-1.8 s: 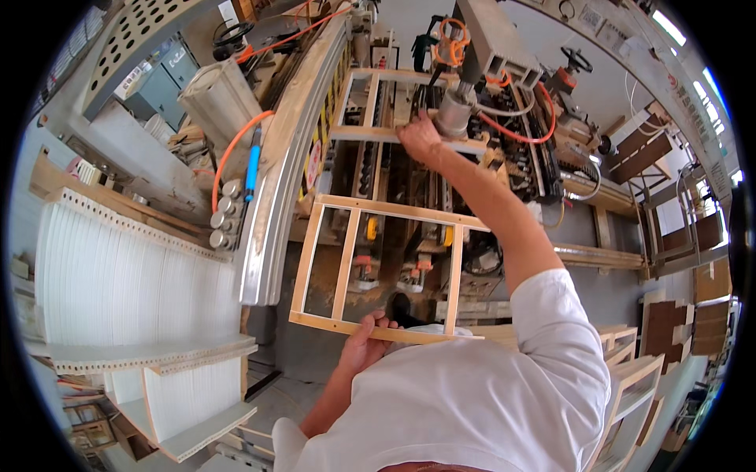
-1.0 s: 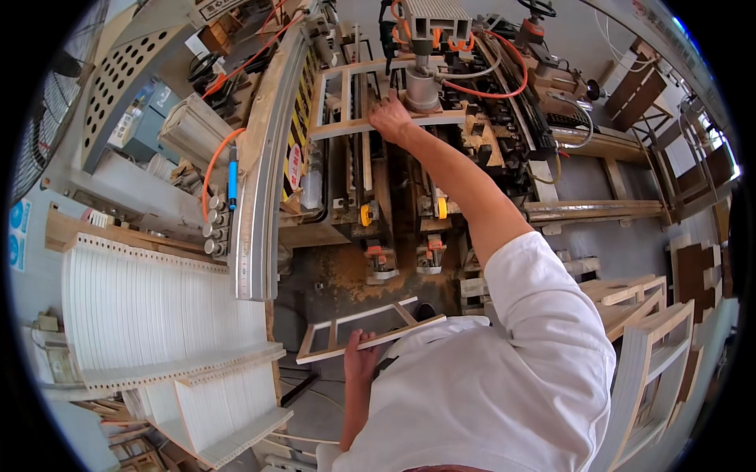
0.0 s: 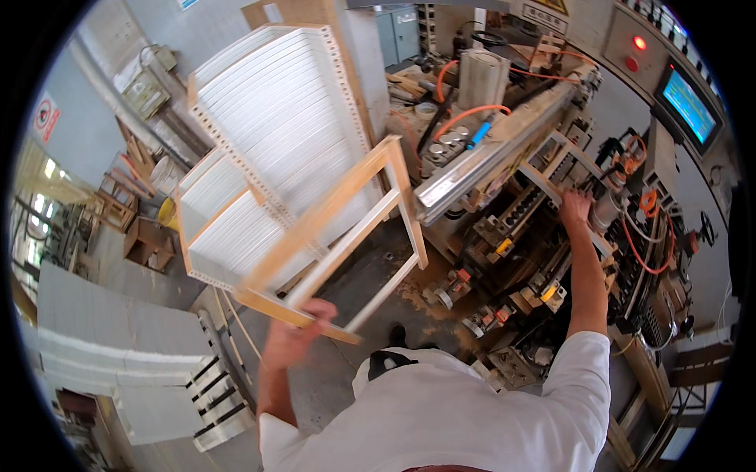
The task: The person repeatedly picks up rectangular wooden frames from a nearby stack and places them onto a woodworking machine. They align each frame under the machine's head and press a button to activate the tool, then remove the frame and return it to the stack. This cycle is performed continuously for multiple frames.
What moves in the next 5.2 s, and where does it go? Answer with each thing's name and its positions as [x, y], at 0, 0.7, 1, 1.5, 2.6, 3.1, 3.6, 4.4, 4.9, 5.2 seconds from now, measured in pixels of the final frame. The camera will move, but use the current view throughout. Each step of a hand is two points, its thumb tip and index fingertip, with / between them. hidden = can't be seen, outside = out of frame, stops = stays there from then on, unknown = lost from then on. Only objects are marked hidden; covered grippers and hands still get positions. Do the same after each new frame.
rectangular wooden frame: [340, 242] [224, 66] [267, 47] [249, 46] stops
rectangular wooden frame: hidden hidden hidden outside [550, 409] [544, 271] [541, 242] [545, 238] [549, 226] [573, 198]
left hand: [327, 322]/[328, 312] [149, 92]/[158, 88] [195, 60]/[205, 64] [198, 160]/[238, 132] [509, 360]/[522, 366] [492, 253]/[502, 255] [494, 238]/[503, 243] [488, 235]/[496, 239] [492, 230]/[499, 231] [514, 199]/[522, 205]
right hand: [567, 204]/[569, 194] [488, 215]/[498, 204] [469, 300]/[479, 294] [489, 404]/[508, 404] [495, 430]/[515, 426] [506, 324]/[520, 314] [512, 301]/[524, 288] [517, 294]/[527, 280] [527, 288]/[536, 272] [555, 239]/[556, 232]

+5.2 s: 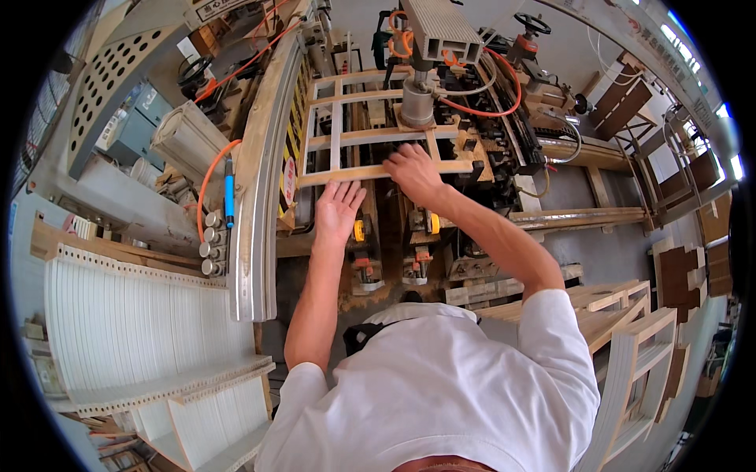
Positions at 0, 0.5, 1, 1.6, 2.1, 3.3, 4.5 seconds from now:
rectangular wooden frame: [366, 106] [366, 106] [363, 136] [390, 277] [377, 351] [197, 458] [53, 295]
rectangular wooden frame: [376, 132] [373, 102] [366, 101] [363, 108] [376, 111] stops
left hand: [331, 181]/[343, 176] [374, 174]/[386, 174] [352, 166]/[365, 162] [383, 329]/[393, 324] [349, 362]/[355, 361] outside [38, 340]/[40, 336]
right hand: [397, 174]/[392, 167] [382, 137]/[378, 134] [373, 142]/[362, 130] [377, 136]/[371, 134] [374, 137]/[368, 128] [377, 133]/[363, 114] [381, 289]/[384, 272]

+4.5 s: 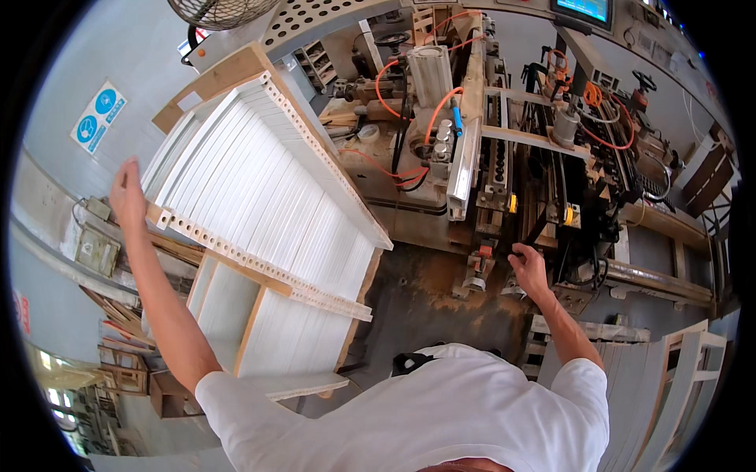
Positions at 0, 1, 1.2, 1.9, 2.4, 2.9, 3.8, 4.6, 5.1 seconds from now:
rectangular wooden frame: [691, 395] [693, 404] [689, 400] [611, 249] [555, 201] [537, 176] [533, 171] [523, 114] [524, 112]
left hand: [142, 163]/[141, 168] [559, 290]/[568, 268] [593, 352]/[601, 337] [549, 257]/[560, 255] [511, 225]/[514, 214] [493, 202]/[498, 194] [492, 207]/[496, 198] [510, 169]/[516, 168] [499, 139]/[513, 142]
right hand: [511, 259]/[515, 247] [677, 385]/[691, 383] [672, 401]/[680, 400] [597, 321]/[606, 304] [558, 262]/[563, 246] [541, 234]/[543, 219] [541, 231]/[542, 216] [535, 147]/[532, 143] [528, 146]/[528, 141]

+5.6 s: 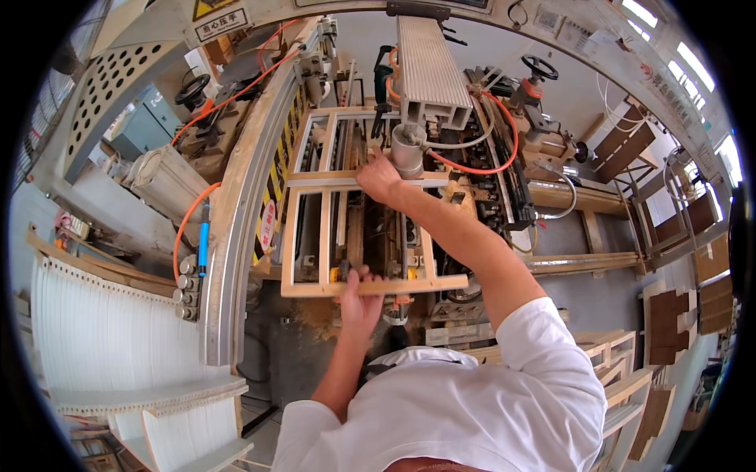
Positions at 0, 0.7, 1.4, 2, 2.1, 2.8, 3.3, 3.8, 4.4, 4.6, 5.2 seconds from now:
rectangular wooden frame: [360, 234] [336, 366] [325, 381] [295, 392] [275, 395] [81, 430] [44, 277] hidden [34, 317] stops
rectangular wooden frame: hidden hidden hidden hidden hidden hidden hidden [590, 468] [590, 468] [590, 468] [580, 447]
left hand: [350, 272]/[363, 270] [327, 401]/[337, 400] [318, 383]/[322, 384] [318, 402]/[321, 396] [312, 414]/[312, 407] unknown
right hand: [372, 183]/[371, 180] [370, 176]/[365, 172] [363, 180]/[353, 160] [370, 174]/[360, 157] [372, 175]/[359, 155] [359, 178]/[352, 160] [324, 314]/[321, 296] [364, 362]/[367, 351] [438, 416]/[447, 407] [542, 447]/[564, 446] [540, 454]/[557, 451]

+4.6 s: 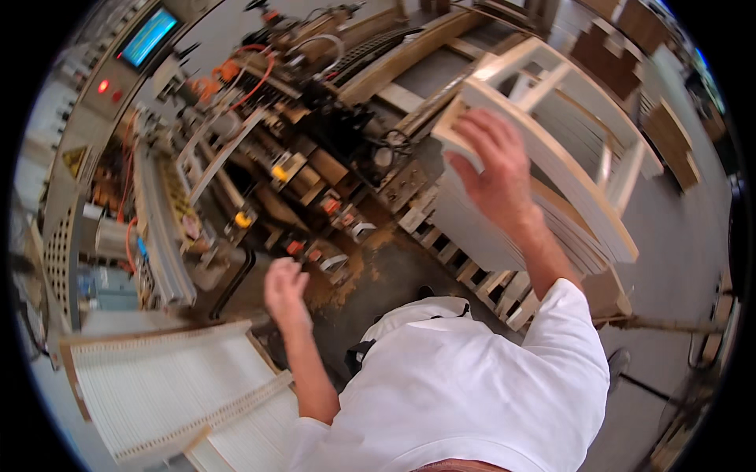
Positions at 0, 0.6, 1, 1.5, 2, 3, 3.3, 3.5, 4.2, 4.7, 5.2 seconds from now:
rectangular wooden frame: [215, 147] [215, 147] [215, 147] [215, 147] [215, 147] [215, 147] [215, 147] [215, 147] [226, 159] [241, 177] [268, 239]
rectangular wooden frame: [565, 136] [467, 106] [279, 168] [237, 180] [230, 182] [213, 147] [205, 142] [205, 141] [202, 138] [204, 142] [207, 145]
left hand: [278, 274]/[281, 264] [376, 219]/[386, 197] [266, 219]/[280, 204] [238, 224]/[243, 213] [231, 232]/[235, 221] [218, 205]/[227, 196] [242, 189]/[250, 181] [230, 173]/[244, 165] [234, 181]/[241, 173] [254, 205]/[260, 199] [297, 287]/[303, 280]
right hand: [456, 155]/[462, 128] [467, 164]/[469, 141] [336, 209]/[325, 187] [286, 204]/[277, 192] [278, 208]/[268, 197] [243, 159]/[240, 158] [233, 146]/[233, 144] [233, 148]/[233, 147] [230, 154]/[227, 152] [233, 148]/[232, 149] [234, 151]/[233, 151]

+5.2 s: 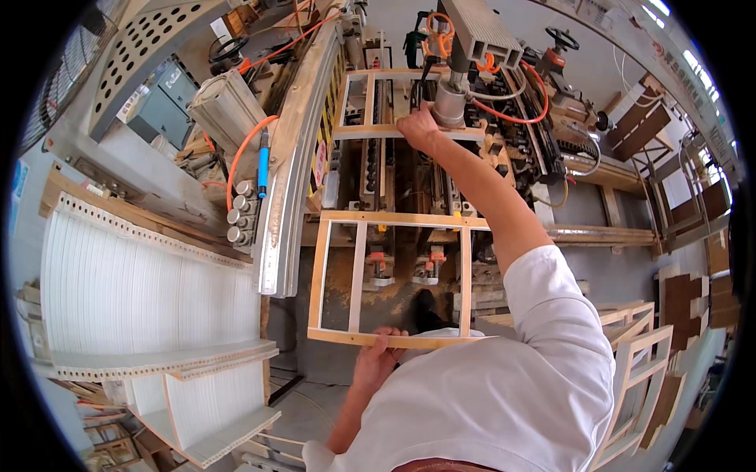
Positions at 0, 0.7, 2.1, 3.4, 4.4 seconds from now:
rectangular wooden frame: [396, 277] [362, 339] [311, 365] [58, 235] [50, 368]
rectangular wooden frame: [638, 383] [638, 383] [638, 383] [638, 383] [627, 406]
left hand: [382, 339]/[390, 336] [356, 346]/[360, 347] [347, 395]/[340, 389] [32, 313]/[40, 308] [461, 386]/[462, 374]
right hand: [413, 133]/[411, 131] [402, 134]/[397, 130] [403, 127]/[393, 115] [410, 268]/[412, 252] [607, 426]/[615, 422]

